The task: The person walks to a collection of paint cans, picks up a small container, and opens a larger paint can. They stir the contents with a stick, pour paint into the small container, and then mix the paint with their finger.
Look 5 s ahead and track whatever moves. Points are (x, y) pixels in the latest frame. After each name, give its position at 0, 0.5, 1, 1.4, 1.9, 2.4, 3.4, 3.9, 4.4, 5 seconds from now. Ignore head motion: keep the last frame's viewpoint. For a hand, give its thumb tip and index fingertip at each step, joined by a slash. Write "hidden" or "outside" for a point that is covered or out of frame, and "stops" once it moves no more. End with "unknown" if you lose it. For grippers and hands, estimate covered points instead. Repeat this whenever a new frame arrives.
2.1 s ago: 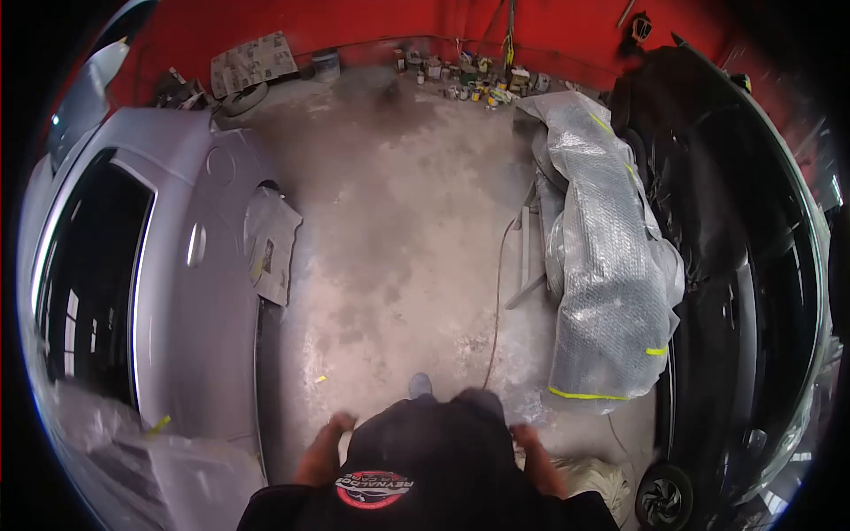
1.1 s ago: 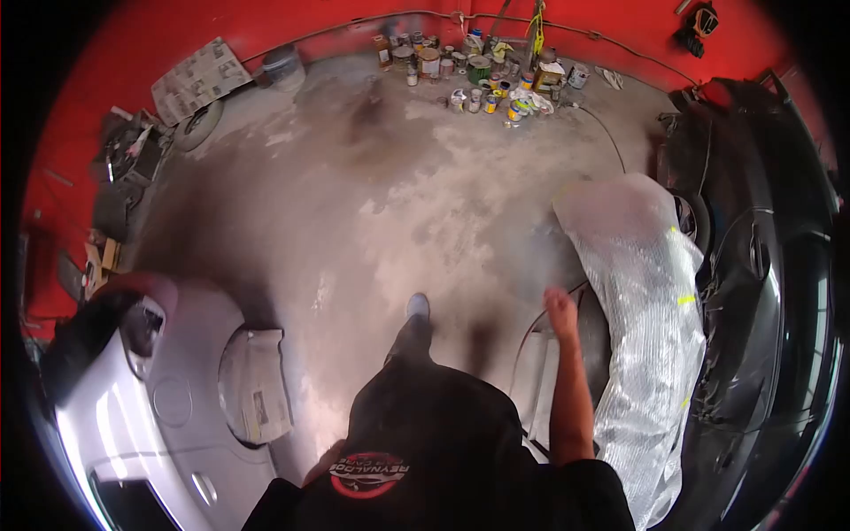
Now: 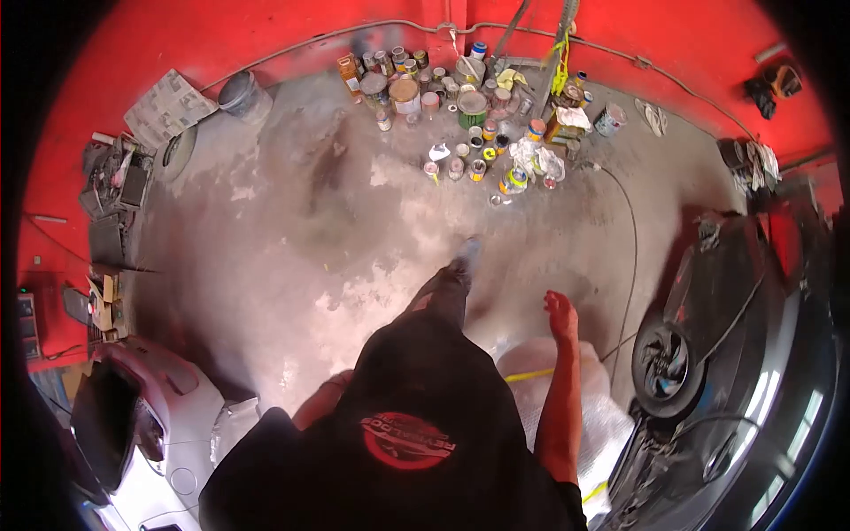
left hand: (365, 377)/(364, 382) (497, 181)/(496, 197) (521, 243)/(517, 245) (530, 248)/(523, 250) (518, 248)/(515, 246) (520, 251)/(515, 250) (511, 245)/(502, 249) (493, 238)/(490, 245) (491, 241)/(489, 247) (498, 252)/(491, 252)
right hand: (549, 295)/(547, 293) (587, 314)/(584, 316) (646, 213)/(639, 216) (618, 253)/(615, 252) (621, 249)/(617, 252) (616, 251)/(612, 254) (616, 251)/(612, 255) (610, 248)/(606, 254) (611, 242)/(609, 247) (617, 232)/(616, 239)

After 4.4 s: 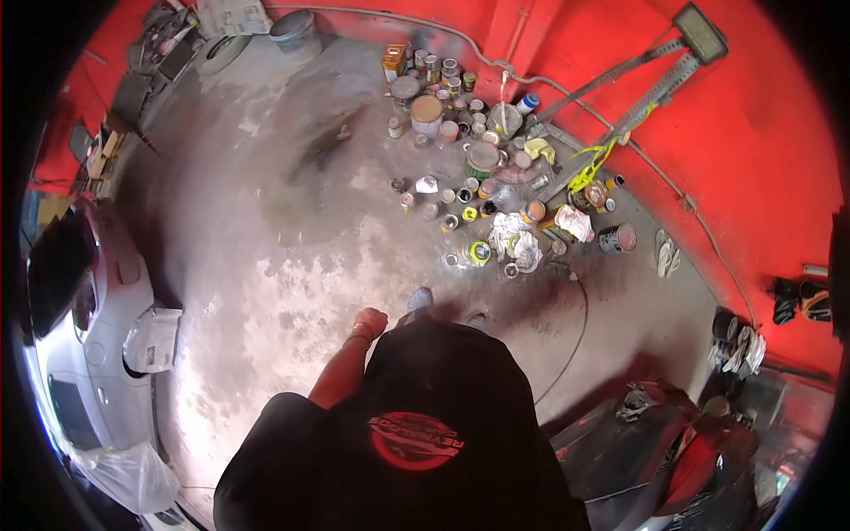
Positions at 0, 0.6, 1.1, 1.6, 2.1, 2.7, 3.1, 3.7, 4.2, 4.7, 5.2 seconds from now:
left hand: (384, 321)/(381, 324) (388, 332)/(385, 327) (366, 344)/(362, 337) (336, 394)/(336, 394) (268, 208)/(274, 213) (365, 158)/(364, 157) (367, 142)/(370, 142) (372, 144)/(375, 139) (379, 143)/(378, 139) (392, 150)/(386, 146) (479, 194)/(469, 185)
right hand: (505, 378)/(503, 379) (514, 375)/(513, 377) (497, 369)/(497, 371) (500, 282)/(499, 282) (427, 280)/(426, 282) (409, 214)/(413, 217) (389, 197)/(403, 210) (377, 202)/(382, 207) (383, 202)/(385, 209) (382, 201)/(384, 205) (398, 223)/(405, 225)

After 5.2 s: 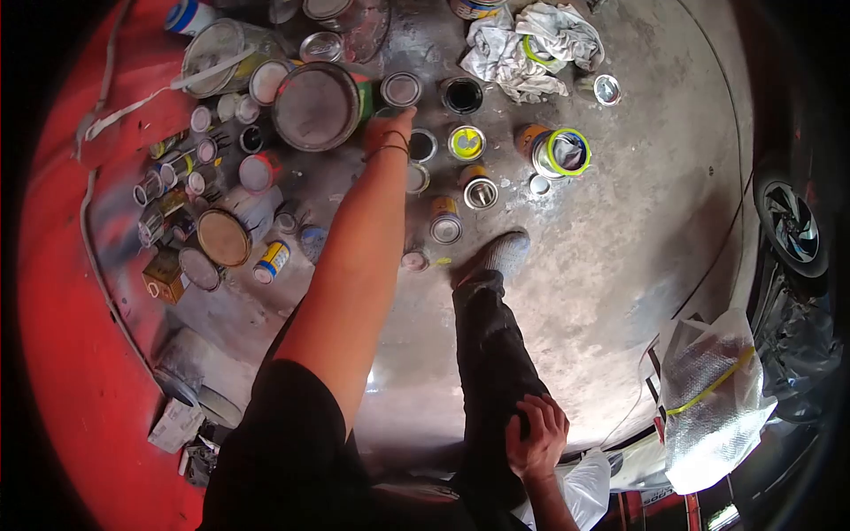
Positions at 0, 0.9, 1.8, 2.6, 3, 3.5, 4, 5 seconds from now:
small can of ochre paint: (386, 119) (698, 511) hidden hidden hidden (660, 35) (638, 45) (657, 41)
small ochre-stained can lid: (449, 186) (643, 429) hidden hidden hidden (645, 42) hidden hidden
left hand: (415, 111)/(387, 126) (697, 525)/(709, 490) unknown
right hand: (517, 418)/(522, 404) outside/(737, 498) unknown

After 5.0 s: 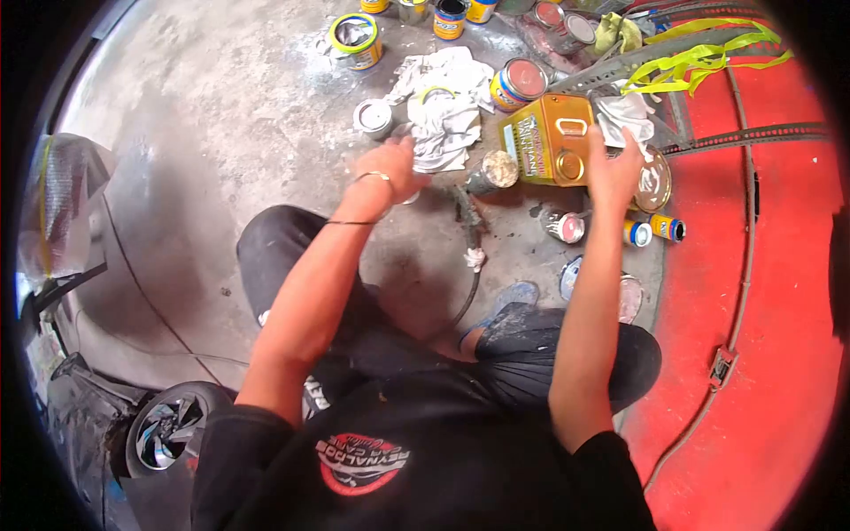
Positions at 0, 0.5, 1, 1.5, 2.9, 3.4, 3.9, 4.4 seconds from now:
small ochre-stained can lid: hidden hidden (417, 164) (439, 136) stops
spray gun with paint cup: (477, 192) (477, 192) (478, 191) (467, 231) (433, 186) (436, 187) (430, 187) (428, 196)
left hand: (426, 180)/(406, 146) (406, 187)/(412, 169) (423, 177)/(410, 161) (437, 126)/(443, 139) (323, 24)/(341, 30) (288, 31)/(309, 23) (236, 58)/(254, 44) (269, 42)/(290, 32)
right hand: (593, 130)/(626, 128) (491, 210)/(499, 211) (465, 228)/(477, 224) (450, 271)/(466, 255) (413, 215)/(423, 215) (418, 216)/(434, 224) (410, 214)/(425, 221) (410, 227)/(427, 233)

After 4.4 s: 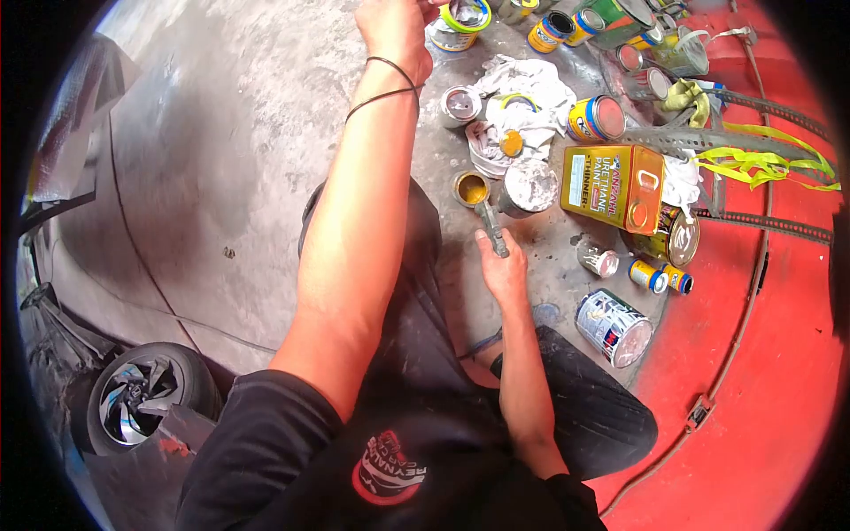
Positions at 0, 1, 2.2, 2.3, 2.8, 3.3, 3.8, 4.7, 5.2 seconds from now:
spray gun with paint cup: (506, 206) (517, 207) (520, 200) (520, 204) (522, 211) (564, 219) (565, 190) stops
left hand: outside outside outside outside outside outside outside (555, 23)/(564, 33) (566, 30)/(567, 36)
right hand: (481, 233)/(492, 243) (487, 226)/(491, 228) (491, 221)/(501, 214) (490, 224)/(499, 218) (489, 225)/(494, 237) (525, 234)/(535, 218) (526, 212)/(536, 203) (591, 263)/(617, 265) (657, 274)/(682, 276)

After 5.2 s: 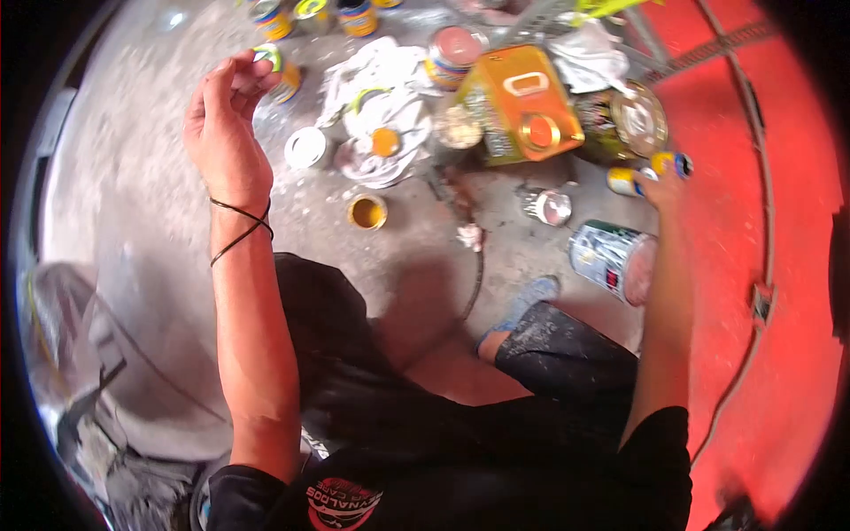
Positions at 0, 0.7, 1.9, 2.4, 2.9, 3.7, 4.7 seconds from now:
small can of ochre paint: (368, 212) (368, 212) (325, 169) (323, 143) stops
small yellow can with blue rim: (630, 182) (674, 205) (415, 226) (415, 226) (415, 226) (439, 203) hidden
small white-topped paint tin: (308, 149) (313, 140) (289, 117) stops
small pinkish-white can lid: (556, 207) (556, 207) (556, 207) (556, 207) (556, 207) (554, 208) (628, 168)
left hand: (225, 69)/(248, 59) (326, 151)/(301, 123) (342, 192)/(319, 156) (345, 146)/(324, 122) (361, 237)/(360, 192) (440, 262)/(450, 214) (455, 234)/(450, 209)
right hand: (637, 175)/(669, 161) (691, 231)/(701, 178) (393, 187)/(401, 164) (419, 207)/(421, 185) (440, 183)/(446, 178) (539, 211)/(563, 205) (642, 182)/(633, 179)

